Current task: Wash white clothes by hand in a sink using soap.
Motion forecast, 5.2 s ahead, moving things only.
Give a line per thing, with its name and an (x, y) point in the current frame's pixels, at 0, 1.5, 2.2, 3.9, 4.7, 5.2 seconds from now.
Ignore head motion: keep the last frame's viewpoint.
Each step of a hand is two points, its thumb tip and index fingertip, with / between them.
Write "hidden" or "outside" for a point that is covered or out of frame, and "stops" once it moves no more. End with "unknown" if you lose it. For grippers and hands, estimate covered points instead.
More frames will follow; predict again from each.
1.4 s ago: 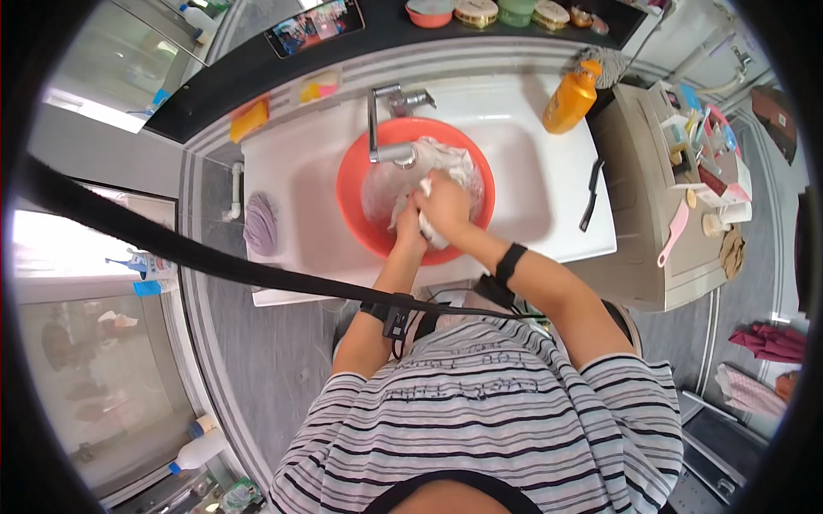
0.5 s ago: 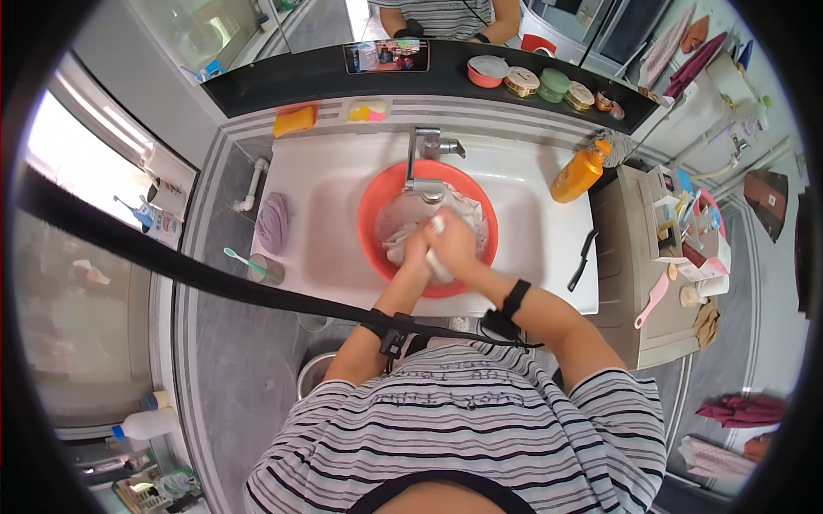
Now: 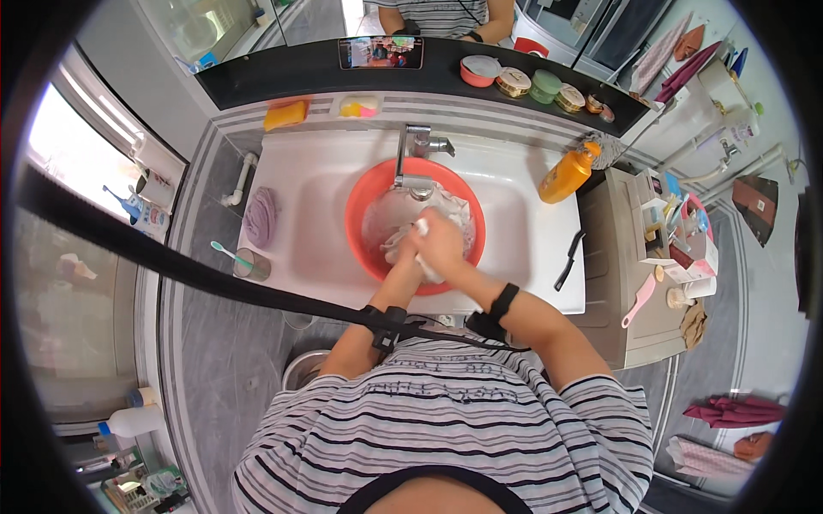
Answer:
white T-shirt with maroon print: (435, 224) (429, 226) (438, 230) (420, 226) (416, 229) (423, 230)
left hand: (423, 219)/(433, 219) (414, 230)/(427, 229) (407, 222)/(423, 219) (380, 205)/(385, 204) (351, 235)/(340, 225) (398, 280)/(409, 232)
right hand: (415, 230)/(421, 218) (395, 244)/(400, 228) (412, 224)/(417, 220) (461, 209)/(457, 202) (461, 235)/(472, 214) (427, 286)/(425, 242)

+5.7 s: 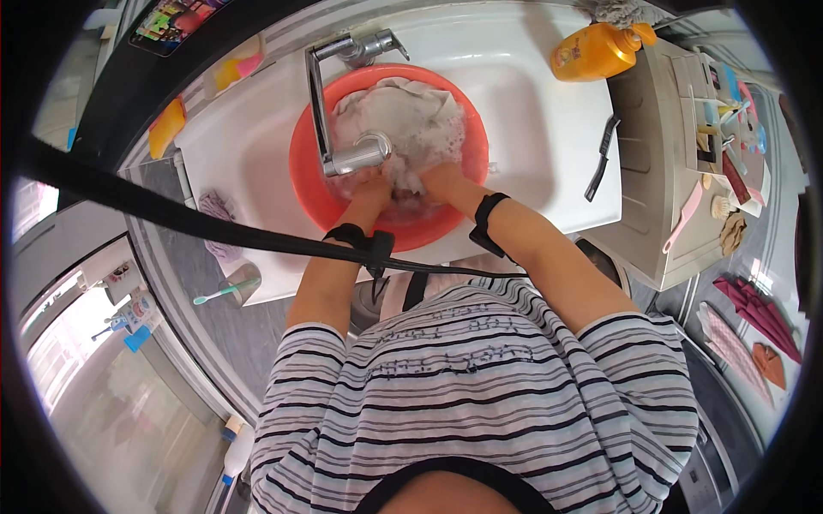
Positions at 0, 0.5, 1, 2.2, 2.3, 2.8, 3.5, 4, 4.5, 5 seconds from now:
white T-shirt with maroon print: (404, 139) (396, 145) (397, 172) (398, 151) (397, 149) (391, 145) (389, 176) (392, 175) (396, 163) (400, 143)
left hand: (393, 200)/(387, 162) (405, 188)/(367, 153) (349, 177)/(368, 161) (405, 206)/(392, 159) (403, 204)/(392, 159) (397, 184)/(365, 158) (355, 185)/(369, 172) (360, 177)/(366, 164) (386, 198)/(357, 170) (401, 193)/(391, 157)
right hand: (429, 201)/(427, 180) (411, 181)/(410, 156) (352, 232)/(368, 208) (426, 197)/(409, 153) (428, 185)/(411, 149) (427, 165)/(422, 154) (344, 254)/(357, 241) (395, 162)/(411, 149) (430, 189)/(419, 146) (439, 184)/(427, 164)

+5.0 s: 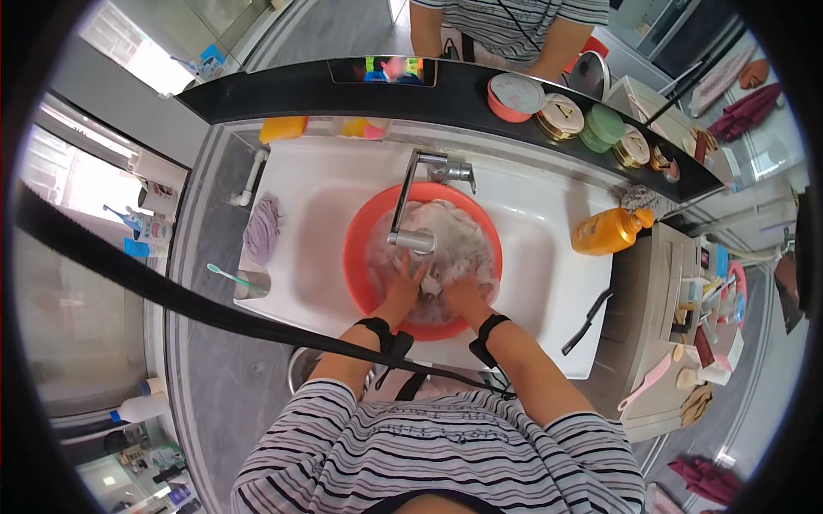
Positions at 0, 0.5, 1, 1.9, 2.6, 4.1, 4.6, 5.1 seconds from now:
white T-shirt with maroon print: (437, 257) (439, 255) (429, 270) (417, 287) (409, 293) (417, 259) (435, 281) (416, 273)
left hand: (418, 296)/(425, 264) (416, 292)/(420, 259) (404, 290)/(403, 277) (403, 278)/(411, 267) (352, 230)/(365, 218) (439, 272)/(450, 265) (429, 243)/(455, 252) (417, 269)/(449, 273)
right hand: (450, 304)/(449, 284) (434, 285)/(450, 259) (449, 294)/(450, 285) (438, 294)/(440, 279) (478, 264)/(477, 245) (414, 289)/(418, 287) (437, 280)/(449, 251) (411, 307)/(410, 288)

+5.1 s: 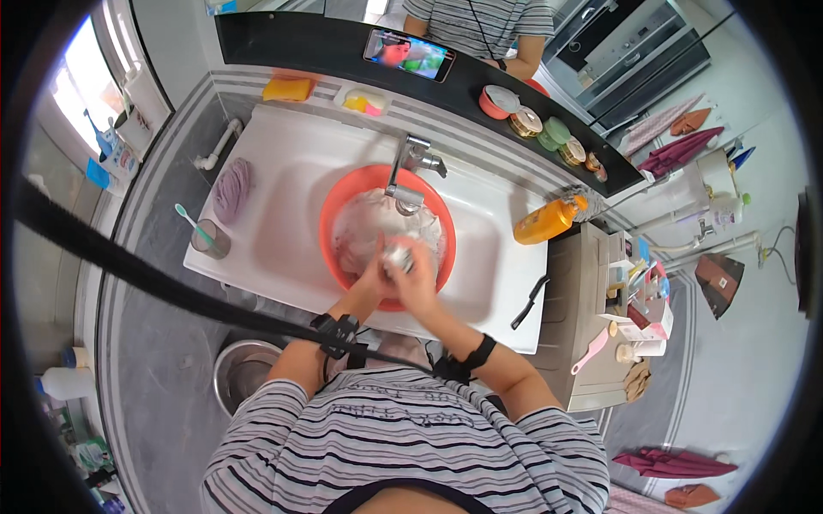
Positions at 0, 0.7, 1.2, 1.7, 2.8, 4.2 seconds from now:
left hand: (388, 239)/(416, 246) (384, 237)/(399, 238) (380, 242)/(388, 243) (387, 237)/(394, 239) (390, 239)/(425, 245) (388, 236)/(393, 242)
right hand: (394, 260)/(398, 239) (372, 259)/(382, 261) (384, 249)/(389, 258) (391, 243)/(395, 253) (412, 229)/(423, 225) (383, 246)/(391, 248)

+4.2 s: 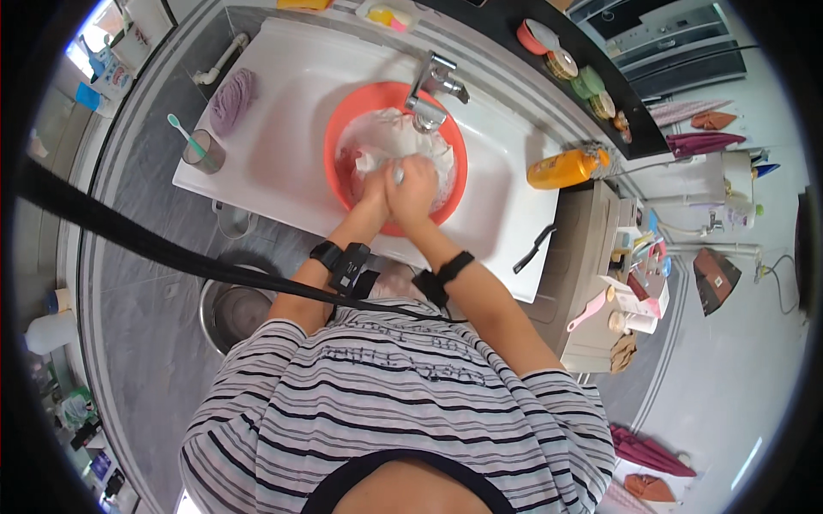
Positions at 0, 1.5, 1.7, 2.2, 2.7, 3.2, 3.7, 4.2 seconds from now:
white T-shirt with maroon print: (401, 152) (406, 160) (413, 159) (408, 159) (405, 158) (406, 161) (411, 166) (424, 168)
left hand: (405, 161)/(409, 168) (388, 169)/(400, 169) (394, 166)/(406, 168) (391, 161)/(404, 162) (390, 162)/(402, 163) (393, 168)/(404, 169) (424, 176)/(419, 167) (409, 203)/(414, 183)
right hand: (401, 168)/(410, 171) (384, 181)/(391, 180) (381, 181)/(387, 179) (375, 183)/(384, 183) (371, 180)/(378, 178) (369, 192)/(375, 188) (432, 169)/(434, 171) (472, 147)/(453, 142)

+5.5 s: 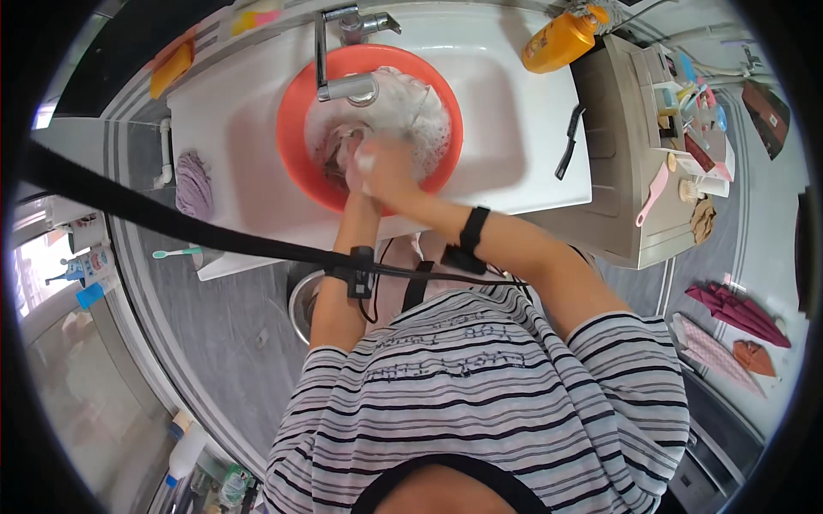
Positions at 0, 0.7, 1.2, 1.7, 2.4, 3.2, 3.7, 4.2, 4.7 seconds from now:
white T-shirt with maroon print: (383, 126) (388, 130) (394, 124) (384, 133) (387, 144) (377, 143) (365, 155) (342, 116) (382, 139)
left hand: (355, 145)/(373, 130) (369, 144)/(385, 137) (374, 136)/(388, 131) (377, 134)/(382, 132) (332, 136)/(375, 127) (336, 142)/(342, 140) (307, 154)/(314, 151) (229, 118)/(248, 105) (353, 182)/(350, 150)
right hand: (357, 161)/(367, 151) (385, 133)/(395, 130) (390, 124)/(395, 119) (387, 126)/(399, 123) (365, 171)/(382, 161) (389, 139)/(396, 144) (400, 114)/(399, 79) (437, 48)/outside (422, 156)/(404, 140)

